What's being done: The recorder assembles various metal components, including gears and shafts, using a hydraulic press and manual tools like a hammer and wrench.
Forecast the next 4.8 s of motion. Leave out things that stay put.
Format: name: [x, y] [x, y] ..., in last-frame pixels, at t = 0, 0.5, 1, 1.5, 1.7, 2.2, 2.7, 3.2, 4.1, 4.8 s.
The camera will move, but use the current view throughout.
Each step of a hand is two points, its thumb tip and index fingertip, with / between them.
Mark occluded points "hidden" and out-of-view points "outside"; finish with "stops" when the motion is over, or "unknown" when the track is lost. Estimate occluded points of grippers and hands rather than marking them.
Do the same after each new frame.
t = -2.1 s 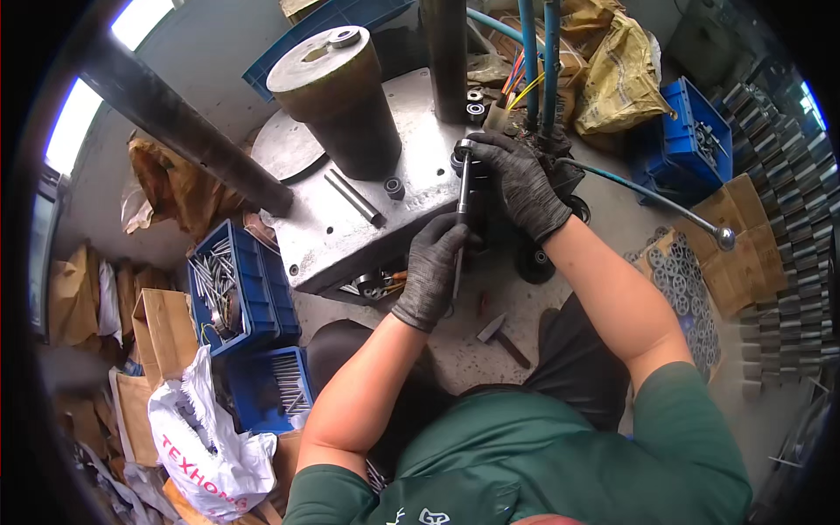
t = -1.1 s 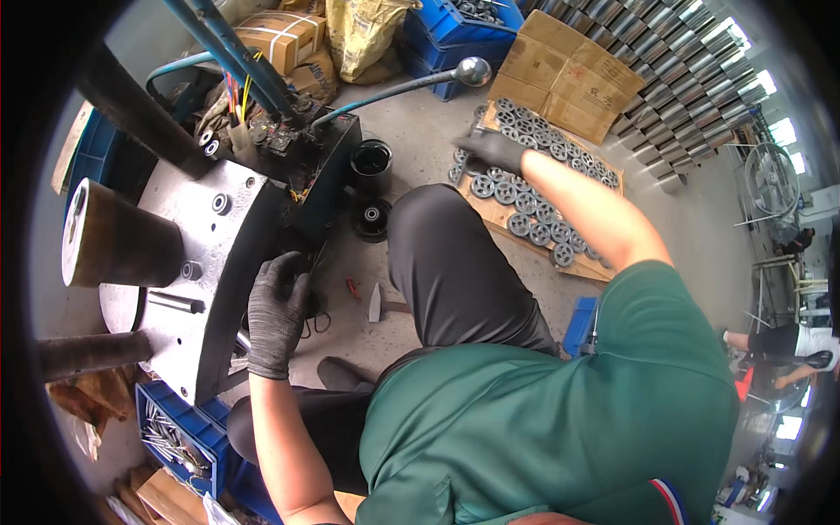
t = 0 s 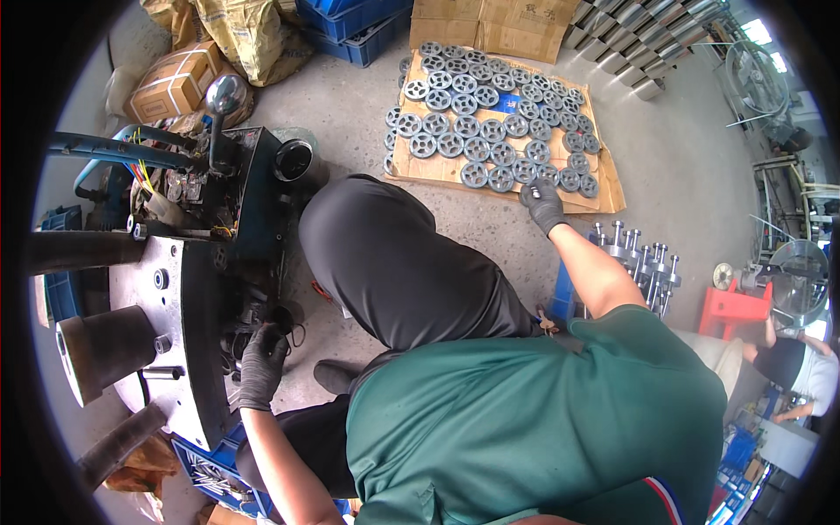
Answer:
steel shaft with bearing: [535, 192] [560, 196] [563, 197] [539, 176] hidden hidden hidden [329, 124] [229, 342] [207, 355]
metal gear with holes: [532, 194] [544, 195] [545, 193] [541, 188] hidden hidden hidden [325, 170] [239, 377] [232, 368]
steel sleeve tube: [161, 373] [161, 373] [161, 373] [161, 373] [161, 373] [161, 373] [161, 373] [161, 373] [165, 369] [142, 362]
left hand: [283, 343]/[279, 328] [291, 342]/[286, 329] [293, 350]/[287, 336] [294, 346]/[287, 330] [295, 345]/[288, 329] [299, 347]/[291, 335] [298, 336]/[290, 326] [284, 300]/[270, 283] [242, 330]/[254, 324] [217, 342]/[228, 335]
right hand: [529, 184]/[533, 188] [542, 191]/[555, 181] [543, 186]/[553, 175] [538, 182]/[544, 176] [540, 177]/[545, 173] [533, 171]/[539, 168] [513, 193]/[519, 183] [345, 137]/[337, 127] [272, 285]/[268, 274] [266, 269]/[261, 258]

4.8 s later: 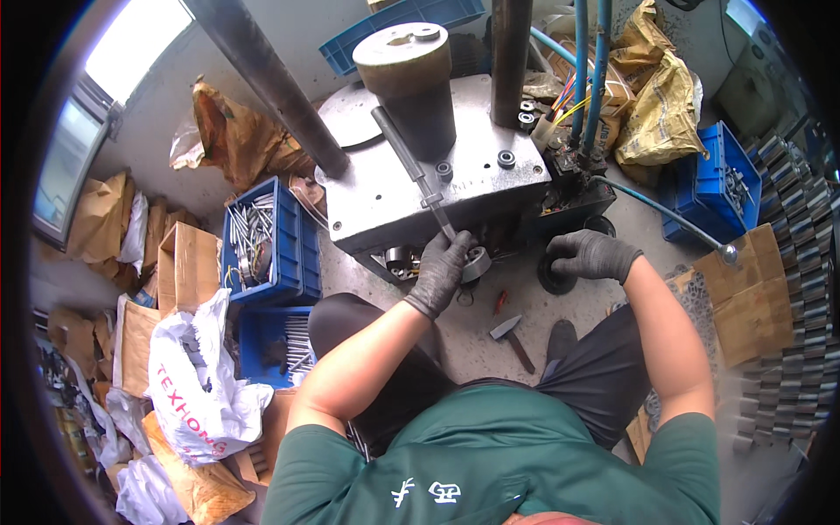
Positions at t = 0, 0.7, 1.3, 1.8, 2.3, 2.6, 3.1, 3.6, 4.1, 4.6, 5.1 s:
steel shaft with bearing: [444, 223] [377, 9] outside [389, 11] [391, 5] stops
metal gear with holes: [472, 264] [400, 43] [411, 31] stops
steel sleeve tube: [396, 142] outside outside outside outside outside outside outside outside outside outside
blue press lever with ball knob: [665, 210] [665, 210] [665, 210] [657, 208] [645, 239] [648, 242] [646, 237] [646, 238] [645, 236] [646, 237] [659, 157]
left hand: [467, 233]/[473, 241] [384, 19]/[383, 26] [408, 16]/[405, 20] [420, 15]/[400, 9] outside outside [406, 7]/outside [408, 10]/outside [405, 6]/outside [408, 9]/outside [405, 5]/outside
right hand: [557, 265]/[553, 253] [554, 263]/[550, 253] [561, 296]/[555, 278] [673, 247]/[673, 213] [652, 303]/[659, 292] [653, 299]/[658, 292] [667, 296]/[663, 281] [668, 294]/[664, 279] [663, 294]/[667, 288] [665, 291]/[665, 277] [712, 91]/[712, 79]

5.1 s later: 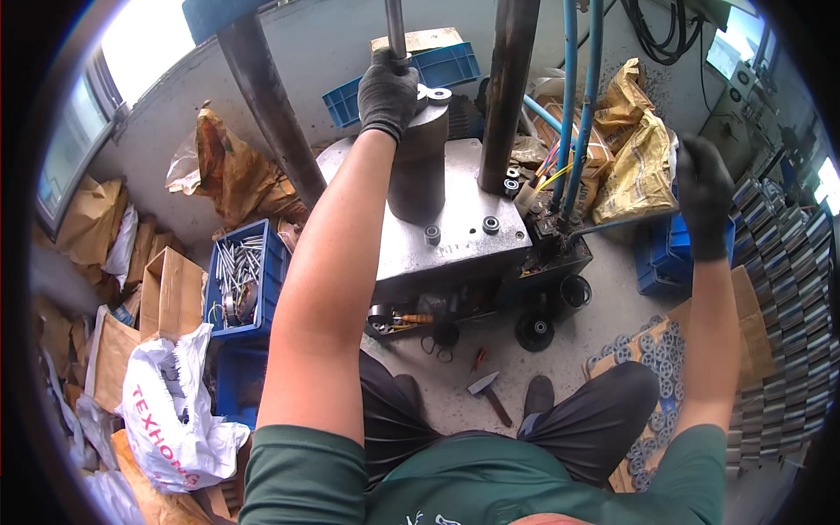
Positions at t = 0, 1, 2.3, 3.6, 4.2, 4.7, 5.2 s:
steel shaft with bearing: [400, 66] [396, 70] [401, 79] [399, 83] [402, 81] [398, 80] [401, 86]
blue press lever with ball knob: [633, 219] [616, 277] [619, 287] [630, 210] stops
left hand: [411, 67]/[399, 57] [391, 56]/[401, 58] [390, 71]/[407, 67] [387, 71]/[403, 69] [370, 54]/[370, 58] [390, 108]/[409, 108] [397, 110]/[397, 106]
right hand: [684, 155]/[685, 143] [648, 330]/[642, 311] [642, 339]/[640, 329] [673, 133]/[671, 126] [645, 109]/[658, 115] [652, 129]/[663, 133] [658, 142]/[668, 146]

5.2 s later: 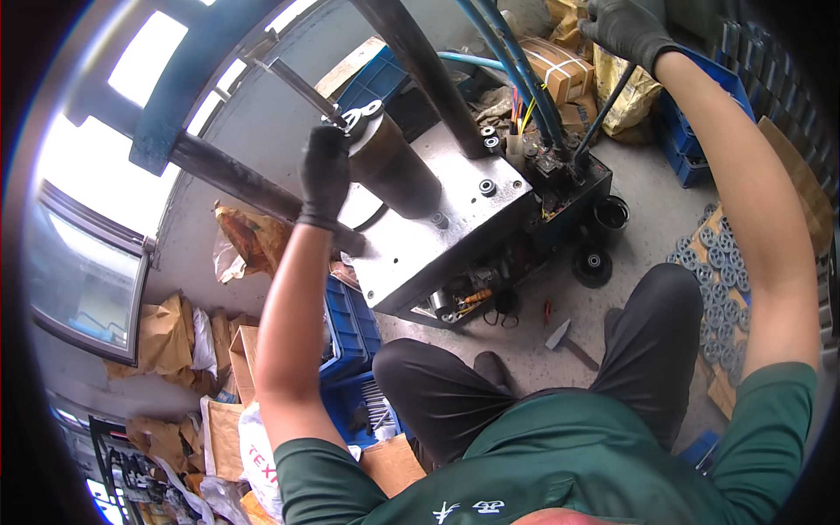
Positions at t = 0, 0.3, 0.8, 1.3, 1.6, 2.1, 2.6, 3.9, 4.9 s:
steel shaft with bearing: [340, 122] [340, 122] [340, 122] [340, 122] [340, 122] [340, 122] [340, 122] [334, 119] [351, 105]
metal gear with holes: [350, 123] [350, 123] [350, 123] [350, 123] [350, 123] [350, 123] [350, 123] [329, 119] [340, 94]
steel sleeve tube: [302, 87] [302, 87] [302, 87] [302, 87] [302, 87] [302, 87] [302, 87] [264, 151] [267, 74]
small metal ring: [373, 109] [373, 109] [373, 109] [373, 109] [373, 109] [388, 101] hidden [363, 116] [371, 120]
blue press lever with ball knob: [608, 105] [625, 124] [635, 171] [635, 171] [635, 171] [635, 171] [635, 171] [635, 171] hidden
left hand: [350, 140]/[348, 136] [496, 256]/[492, 247] [571, 304]/[574, 297] [566, 293]/[568, 282] [569, 286]/[572, 277] [577, 289]/[582, 277] [538, 273]/[540, 262] [316, 108]/[290, 116] [331, 79]/[318, 79]
right hand: [588, 31]/[604, 29] [618, 53]/[626, 45] [557, 227]/[548, 206] [452, 223]/[453, 215] [463, 196]/[460, 189] [390, 87]/[390, 80] [382, 108]/[386, 98] [372, 120]/[373, 106] [577, 184]/[570, 173]

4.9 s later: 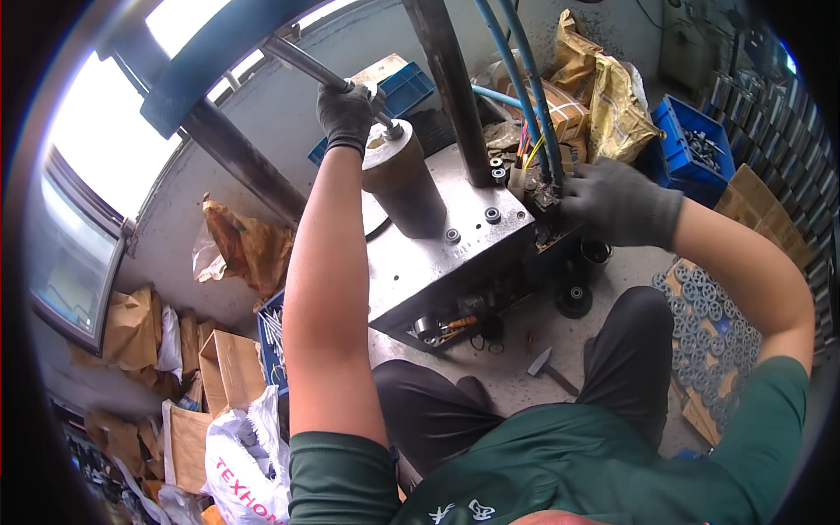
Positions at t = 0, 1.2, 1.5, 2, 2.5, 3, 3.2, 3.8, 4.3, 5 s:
metal gear with holes: [367, 101] [371, 92] [375, 89] [379, 92] stops
steel sleeve tube: [304, 63] [338, 28] [338, 32] [340, 40] [337, 33] stops
blue press lever with ball knob: hidden [604, 149] [623, 193] [614, 206] [617, 222] [626, 232] [625, 221] [625, 198] [615, 177] [628, 230]
left hand: [364, 84]/[350, 81] [388, 79]/[366, 74] [392, 85]/[374, 81] [390, 77]/[376, 79] [382, 79]/[369, 75] [382, 79]/[368, 74] [379, 81]/[364, 77] [385, 76]/[371, 78] stops
right hand: [587, 215]/[582, 205] [603, 58]/[600, 51] [635, 154]/[628, 124] [640, 229]/[628, 206] [660, 256]/[646, 240] [662, 280]/[661, 279] [657, 253]/[649, 242] [650, 158]/[647, 147] [632, 107]/[626, 83] [664, 276]/[653, 264]

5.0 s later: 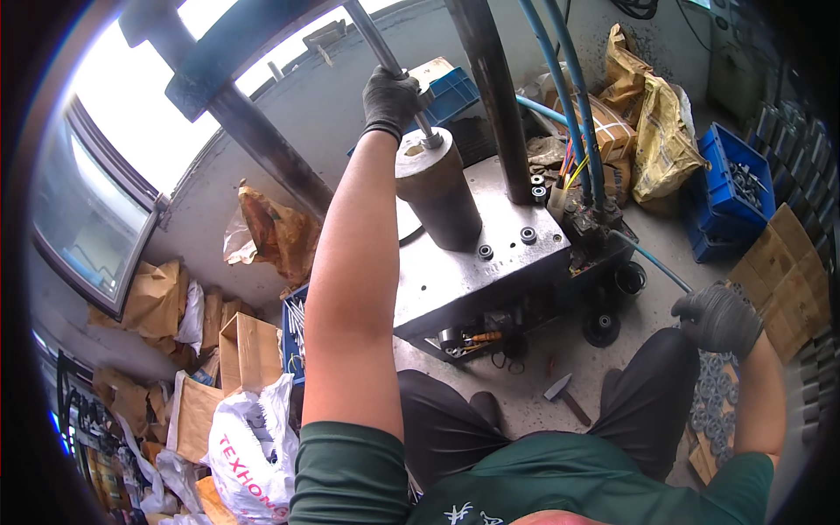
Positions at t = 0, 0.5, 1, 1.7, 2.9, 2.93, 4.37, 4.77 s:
steel shaft with bearing: [420, 119] [415, 119] [418, 119] [412, 119] [403, 123] [411, 124] [500, 335] [528, 306]
metal gear with holes: [417, 100] [414, 99] [417, 100] [411, 100] [398, 103] [407, 105] [493, 320] [544, 337]
steel sleeve tube: [371, 37] [368, 36] [369, 39] [365, 43] [343, 49] [352, 52] [440, 262] [440, 262]
small metal ring: [433, 142] [428, 140] [430, 141] [425, 141] [414, 140] [422, 141] hidden hidden
blue press lever with ball knob: [659, 265] [655, 258] [657, 259] [654, 260] [634, 174] [639, 178] [674, 243] [674, 243]
left hand: [425, 86]/[410, 89] [422, 86]/[409, 91] [424, 83]/[402, 83] [415, 87]/[398, 79] [410, 90]/[394, 90] [408, 90]/[395, 94] [489, 293]/[502, 302] [537, 313]/[541, 305]
right hand: [689, 319]/[680, 305] [689, 315]/[680, 300] [693, 307]/[683, 292] [689, 310]/[680, 297] [640, 87]/[636, 69] [640, 90]/[636, 72] [563, 347]/[560, 332] [552, 316]/[541, 337]

